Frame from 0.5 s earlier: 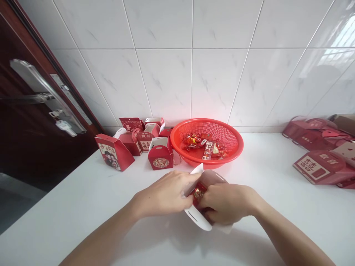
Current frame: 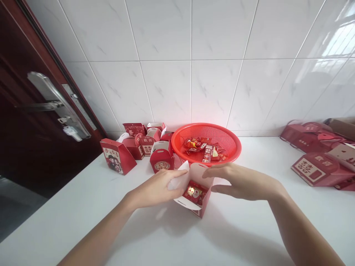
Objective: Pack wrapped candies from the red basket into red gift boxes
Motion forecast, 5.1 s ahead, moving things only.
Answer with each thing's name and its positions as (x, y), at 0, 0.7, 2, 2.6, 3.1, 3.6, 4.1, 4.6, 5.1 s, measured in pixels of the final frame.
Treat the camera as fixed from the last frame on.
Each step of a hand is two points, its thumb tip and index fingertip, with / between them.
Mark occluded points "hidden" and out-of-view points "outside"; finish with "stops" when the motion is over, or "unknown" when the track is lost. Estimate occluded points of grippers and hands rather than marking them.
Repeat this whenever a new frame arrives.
red gift box with arched top and cream label: (194, 192) (199, 193) (198, 193) (197, 196) (270, 176) (297, 171) stops
left hand: (183, 189)/(191, 179) (195, 192)/(197, 175) (193, 187)/(193, 176) (198, 202)/(194, 177) (198, 199)/(196, 175) (197, 198)/(197, 182) (177, 190)/(181, 187) (150, 155)/(151, 149) (145, 153)/(151, 150)
right hand: (212, 187)/(204, 186) (207, 175)/(194, 160) (206, 189)/(208, 192) (204, 205)/(202, 189) (272, 173)/(275, 162) (291, 167)/(306, 158) (239, 187)/(237, 175) (182, 251)/(177, 241) unknown

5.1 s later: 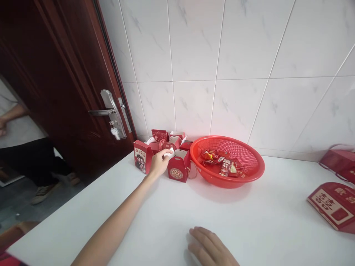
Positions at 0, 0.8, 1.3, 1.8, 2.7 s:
red gift box with rope handle: (179, 166) (202, 200) (202, 215) (202, 216) (203, 225)
left hand: (167, 156)/(172, 155) (197, 186)/(207, 174) (188, 199)/(203, 183) (187, 203)/(200, 185) (200, 207)/(203, 182)

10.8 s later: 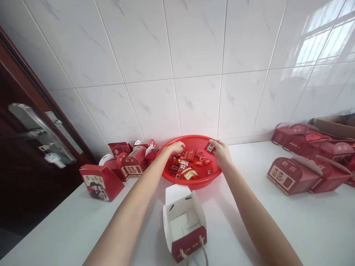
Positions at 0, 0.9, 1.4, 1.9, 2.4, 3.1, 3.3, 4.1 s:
red and white wrapped candies: (211, 147) (209, 150) (208, 150) (207, 150) (205, 148) stops
right hand: (208, 140)/(211, 142) (206, 143)/(208, 144) (206, 144)/(207, 144) (204, 145)/(206, 144) (203, 142)/(205, 145) (202, 147)/(204, 142) (201, 148)/(204, 143) (199, 150)/(203, 143)

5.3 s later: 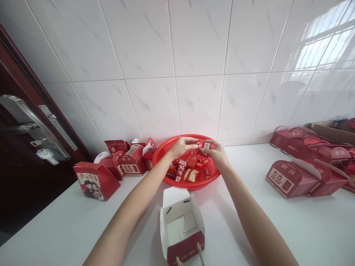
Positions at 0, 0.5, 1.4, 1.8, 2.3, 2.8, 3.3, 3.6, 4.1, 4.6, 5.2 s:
left hand: (201, 148)/(199, 143) (200, 148)/(199, 142) (201, 144)/(198, 147) (196, 144)/(191, 149) (191, 156)/(188, 157) (187, 152)/(186, 151) (188, 147)/(191, 144) (194, 147)/(195, 140) (199, 151)/(197, 144) (199, 148)/(197, 144) (197, 149)/(197, 145)

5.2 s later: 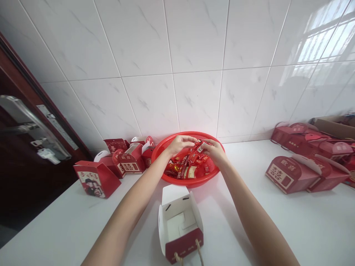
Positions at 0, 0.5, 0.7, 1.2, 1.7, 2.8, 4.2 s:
left hand: (196, 146)/(196, 142) (197, 150)/(198, 141) (198, 150)/(198, 142) (199, 151)/(199, 143) (199, 151)/(199, 143) (188, 156)/(181, 154) (197, 141)/(193, 143)

